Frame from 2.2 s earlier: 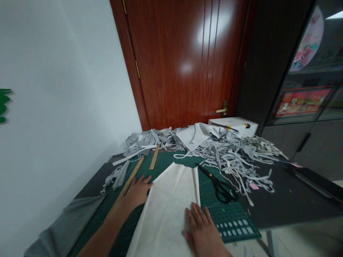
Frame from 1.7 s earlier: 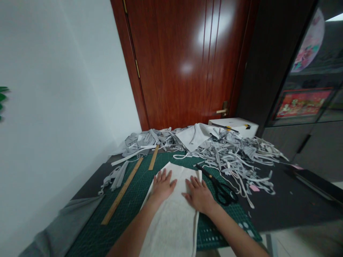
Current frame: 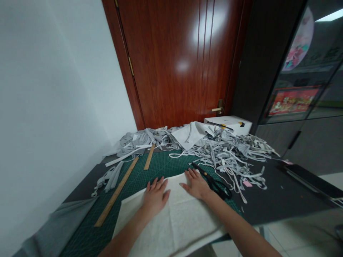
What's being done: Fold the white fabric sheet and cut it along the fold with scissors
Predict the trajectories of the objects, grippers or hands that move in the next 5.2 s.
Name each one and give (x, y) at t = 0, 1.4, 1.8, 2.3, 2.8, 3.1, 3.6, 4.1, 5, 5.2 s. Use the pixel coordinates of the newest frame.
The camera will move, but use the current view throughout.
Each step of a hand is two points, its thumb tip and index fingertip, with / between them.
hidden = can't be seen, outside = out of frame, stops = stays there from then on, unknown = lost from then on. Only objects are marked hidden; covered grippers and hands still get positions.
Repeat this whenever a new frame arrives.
white fabric sheet: (170, 216) (167, 208) (169, 209) (169, 216) (176, 213) (175, 211) (174, 209) (172, 209) (167, 198) (170, 189)
left hand: (167, 191)/(168, 181) (145, 194)/(140, 181) (145, 193)/(143, 180) (167, 175)/(170, 169) (187, 180)/(187, 174) (166, 185)/(165, 176) (149, 183)/(144, 175) (154, 177)/(156, 163) (155, 137)/(155, 142) (142, 133)/(141, 136)
right hand: (182, 183)/(186, 171) (172, 186)/(175, 174) (181, 194)/(182, 179) unknown

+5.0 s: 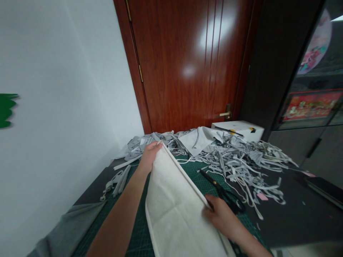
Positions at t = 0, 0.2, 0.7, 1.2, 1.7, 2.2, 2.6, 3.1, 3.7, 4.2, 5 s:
white fabric sheet: (176, 207) (179, 198) (198, 184) (200, 219) (192, 202) (195, 196) (192, 176) (192, 180) (194, 192) stops
left hand: (165, 143)/(164, 148) (152, 139)/(150, 142) (153, 150)/(153, 153) (180, 169)/(179, 167) (190, 169)/(189, 161) (191, 181)/(190, 170) (175, 169)/(171, 166) (173, 174)/(173, 169) (202, 180)/(198, 172) (194, 169)/(191, 160) (196, 170)/(192, 168)
right hand: (209, 211)/(205, 211) (229, 212)/(222, 205) (235, 183)/(232, 191) (193, 190)/(193, 190) (188, 168)/(188, 170) (197, 160)/(197, 161) (204, 156)/(206, 156) (208, 158)/(209, 157) (193, 169)/(196, 166) (193, 170)/(196, 163) (194, 169)/(193, 165)

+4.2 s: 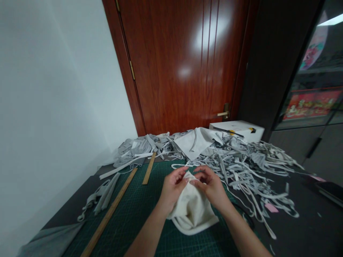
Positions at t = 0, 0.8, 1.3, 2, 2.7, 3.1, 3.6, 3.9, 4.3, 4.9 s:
white fabric sheet: (192, 208) (193, 209) (191, 209) (196, 208) (196, 208) (197, 209) (201, 213) (193, 188) (193, 201) (202, 203)
left hand: (192, 180)/(188, 168) (195, 182)/(191, 178) (189, 179)/(188, 178) (192, 180)/(194, 179) (196, 187)/(194, 178) (184, 188)/(189, 185) (183, 187)/(186, 188) (173, 180)/(177, 180) (169, 168)/(171, 173) (177, 176)/(179, 169)
right hand: (192, 181)/(195, 172) (193, 179)/(191, 174) (193, 180)/(189, 176) (194, 180)/(197, 177) (196, 179)/(197, 179) (195, 180)/(196, 181) (216, 164)/(215, 167) (226, 158)/(225, 160) (220, 159)/(218, 160) (219, 156)/(217, 157)

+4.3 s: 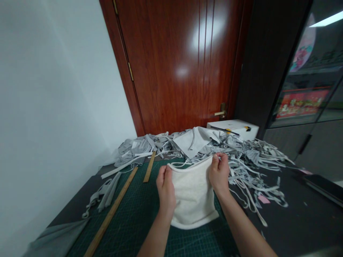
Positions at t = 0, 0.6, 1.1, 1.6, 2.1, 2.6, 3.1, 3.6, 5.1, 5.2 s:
white fabric sheet: (192, 194) (200, 196) (204, 195) (208, 193) (209, 194) (215, 205) (211, 208) (208, 219) (205, 241) (205, 242)
left hand: (169, 165)/(171, 170) (177, 172)/(178, 166) (184, 198)/(182, 193) (182, 187)/(174, 185) (173, 183)/(171, 182) (180, 195)/(182, 181) (199, 188)/(193, 188) (197, 193)/(200, 186) (193, 195)/(192, 192) (193, 191)/(191, 192)
right hand: (216, 156)/(214, 157) (215, 153)/(213, 154) (212, 154)/(212, 154) (218, 153)/(216, 152) (215, 160)/(211, 157) (214, 163)/(209, 161) (214, 164)/(208, 161) (203, 169)/(198, 167) (193, 187)/(191, 191) (193, 188)/(190, 191)

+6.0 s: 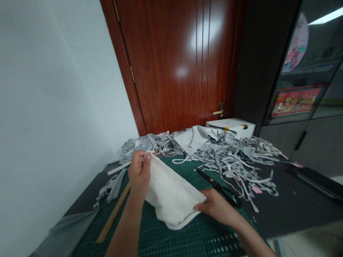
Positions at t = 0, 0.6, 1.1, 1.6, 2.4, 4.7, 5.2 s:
white fabric sheet: (171, 194) (177, 190) (174, 195) (173, 197) (175, 213) (178, 216) (177, 220)
left hand: (149, 155)/(149, 157) (139, 175)/(137, 178) (136, 180)/(134, 184) (138, 178)/(137, 184) (150, 194)/(152, 191) (157, 185)/(155, 182) (155, 184)/(155, 185)
right hand: (195, 208)/(196, 211) (214, 178)/(210, 179) (205, 175)/(203, 178) (205, 177)/(204, 177) (198, 196)/(196, 189) (141, 251)/(144, 235) outside

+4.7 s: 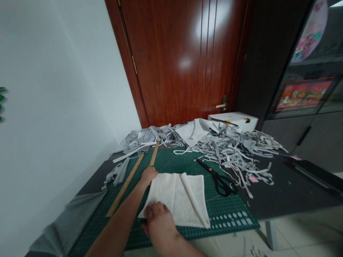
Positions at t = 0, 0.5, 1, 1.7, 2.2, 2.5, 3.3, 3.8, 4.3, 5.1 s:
left hand: (159, 173)/(156, 170) (157, 171)/(156, 173) (158, 170)/(157, 170) (156, 168)/(156, 169) (156, 168)/(156, 168) (156, 168)/(155, 168) (170, 174)/(171, 173) (186, 195)/(192, 187) (192, 202)/(196, 188) (193, 206)/(197, 188)
right hand: (144, 225)/(146, 213) outside/(134, 231) (194, 237)/(189, 225) (186, 200)/(193, 191) (197, 197)/(193, 182) (199, 226)/(191, 203) (204, 229)/(197, 225) (195, 205)/(193, 182) (197, 184)/(196, 170) (205, 182)/(201, 176)

